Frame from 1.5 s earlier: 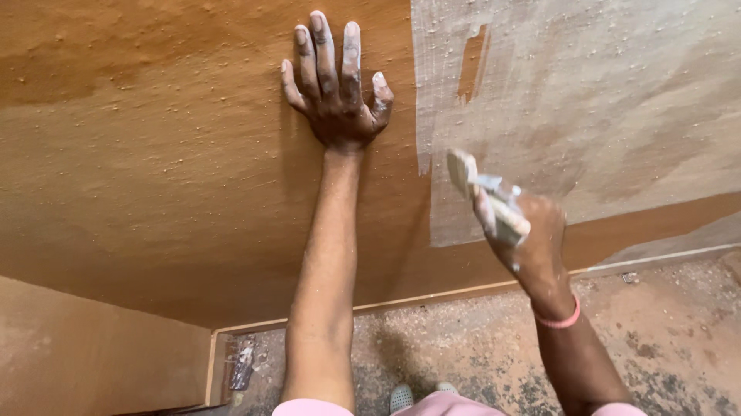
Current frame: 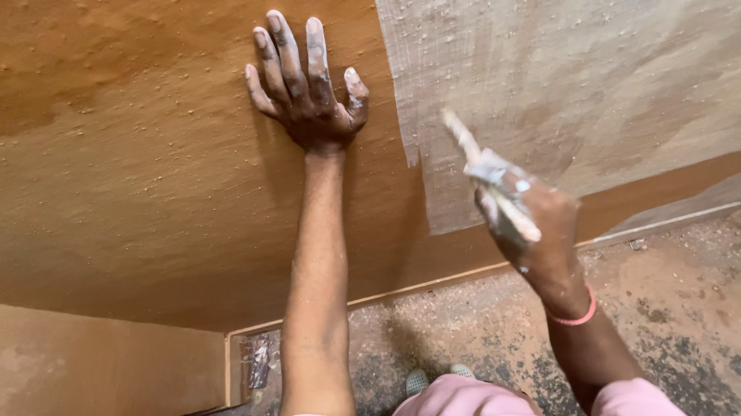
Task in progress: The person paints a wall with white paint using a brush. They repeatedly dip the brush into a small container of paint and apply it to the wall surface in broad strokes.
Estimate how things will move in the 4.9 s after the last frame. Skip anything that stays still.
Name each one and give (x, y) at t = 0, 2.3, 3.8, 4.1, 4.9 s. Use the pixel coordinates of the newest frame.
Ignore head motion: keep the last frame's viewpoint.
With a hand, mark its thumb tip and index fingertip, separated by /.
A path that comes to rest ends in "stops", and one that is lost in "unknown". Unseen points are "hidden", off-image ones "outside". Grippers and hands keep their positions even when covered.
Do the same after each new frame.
flat paintbrush with pale handle: (484, 171) (588, 17) (452, 194) (473, 156) (454, 221)
right hand: (479, 177)/(479, 173) (576, 19)/(487, 11) (474, 209)/(459, 201) (470, 188)/(469, 178) (456, 238)/(458, 229)

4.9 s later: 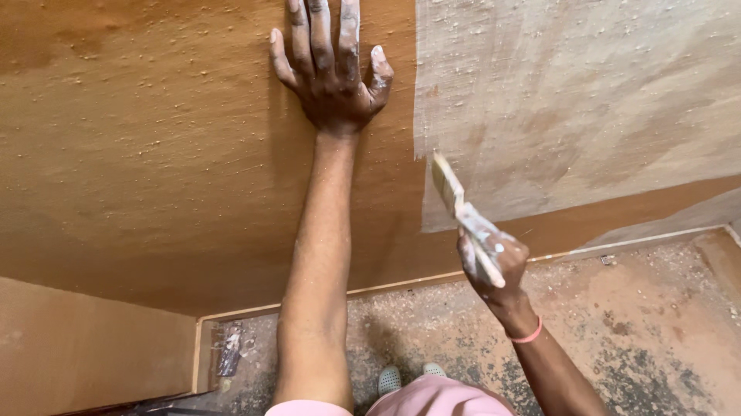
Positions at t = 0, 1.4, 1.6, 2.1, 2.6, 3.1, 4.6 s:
flat paintbrush with pale handle: (462, 214) (451, 172) (438, 198) (446, 219) (488, 104) (448, 183) (565, 35)
left hand: (374, 47)/outside (374, 48)/(348, 14) (374, 47)/(348, 15) (376, 49)/(350, 18) (374, 48)/(349, 18) (376, 48)/(352, 19) (378, 39)/outside
right hand: (463, 230)/(466, 222) (450, 203)/(453, 198) (436, 215)/(442, 204) (444, 227)/(446, 220) (505, 145)/(512, 127) (437, 193)/(455, 196) (515, 107)/(548, 76)

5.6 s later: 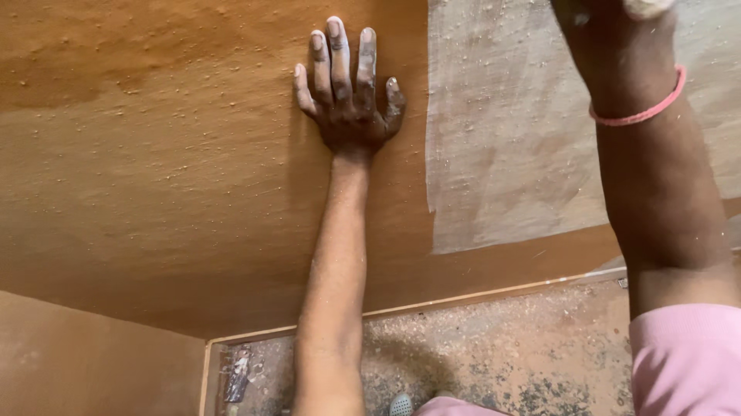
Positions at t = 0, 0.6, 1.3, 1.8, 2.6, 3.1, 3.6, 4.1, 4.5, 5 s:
flat paintbrush with pale handle: (646, 7) (508, 138) (497, 183) (494, 108) outside outside outside outside outside outside
left hand: (388, 73)/(364, 31) (390, 76)/(367, 31) (392, 74)/(370, 29) (389, 76)/(367, 32) (459, 193)/(431, 151) (440, 374)/(435, 359) (528, 388)/(536, 377) outside outside outside
right hand: outside (496, 127)/(502, 128) (502, 189)/(505, 193) (500, 161)/(508, 164) outside outside outside outside outside outside

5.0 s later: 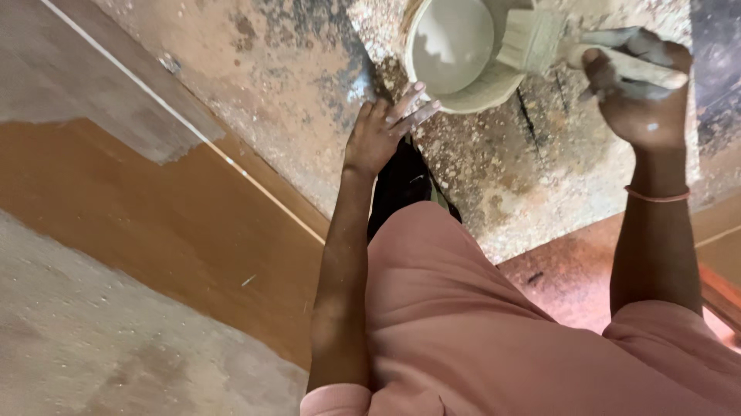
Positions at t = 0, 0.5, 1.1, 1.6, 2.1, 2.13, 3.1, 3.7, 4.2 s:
flat paintbrush with pale handle: (575, 53) (591, 54) (606, 38) (560, 64) (565, 56) (557, 59) (598, 4) outside (309, 128)
left hand: (380, 119)/(435, 104) (379, 120)/(434, 111) (381, 124)/(422, 96) (376, 124)/(416, 92) (375, 123)/(415, 90) (375, 122)/(415, 89) (399, 134)/(424, 86) (357, 171)/(331, 143) (368, 192)/(351, 188)
right hand: (599, 46)/(587, 48) (668, 39)/(641, 30) (690, 23)/(669, 13) (616, 35)/(595, 53) (613, 46)/(597, 62) (602, 48)/(588, 63) (653, 9)/(629, 10) outside (309, 119)/(297, 136)

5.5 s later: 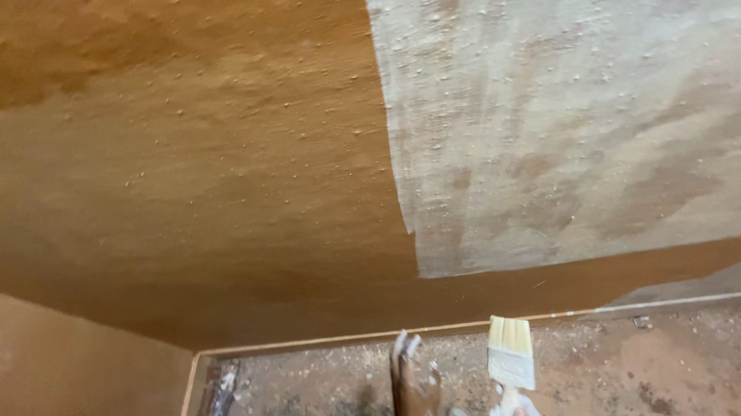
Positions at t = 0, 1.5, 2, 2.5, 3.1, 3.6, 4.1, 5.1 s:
flat paintbrush with pale handle: (511, 387) (417, 219) (410, 238) (409, 264) (411, 246) (411, 247) (407, 242) (403, 221)
left hand: (428, 366)/(414, 337) (380, 253)/(365, 236) (370, 266)/(357, 248) (368, 273)/(358, 256) (370, 276)/(361, 259) (370, 277)/(363, 260) (367, 277)/(360, 260) (363, 278)/(359, 260)
right hand: (451, 362)/(439, 353) (424, 219)/(412, 228) (415, 237)/(406, 246) (412, 261)/(406, 272) (415, 245)/(406, 255) (414, 242)/(406, 252) (409, 243)/(403, 254) (408, 225)/(399, 234)

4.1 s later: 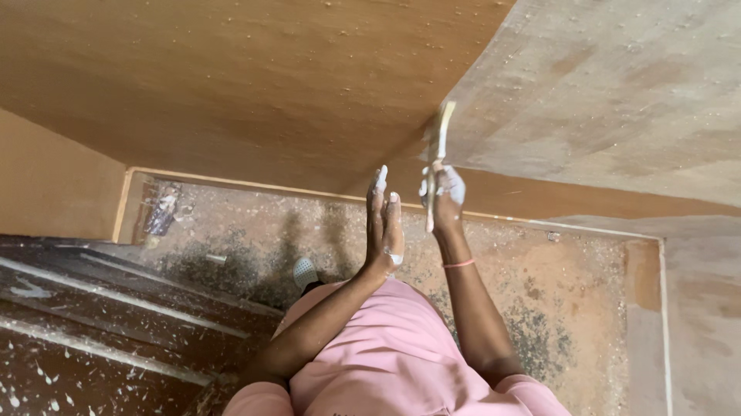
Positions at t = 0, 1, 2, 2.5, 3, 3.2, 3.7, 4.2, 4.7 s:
flat paintbrush with pale handle: (437, 162) (468, 143) (443, 181) (453, 146) (428, 190) (435, 183) (465, 131) (473, 161) (477, 190)
left hand: (392, 196)/(383, 170) (388, 197)/(381, 171) (397, 200)/(394, 181) (397, 198)/(399, 185) (411, 211)/(408, 223) (423, 213)/(420, 207) (448, 173)/(457, 192) (450, 181)/(466, 209) (460, 215)/(473, 238)
right hand: (439, 164)/(426, 174) (475, 151)/(453, 158) (448, 183)/(430, 189) (458, 149)/(440, 160) (429, 196)/(416, 202) (436, 193)/(423, 190) (476, 204)/(458, 201) (507, 224)/(490, 224) (526, 243)/(511, 245)

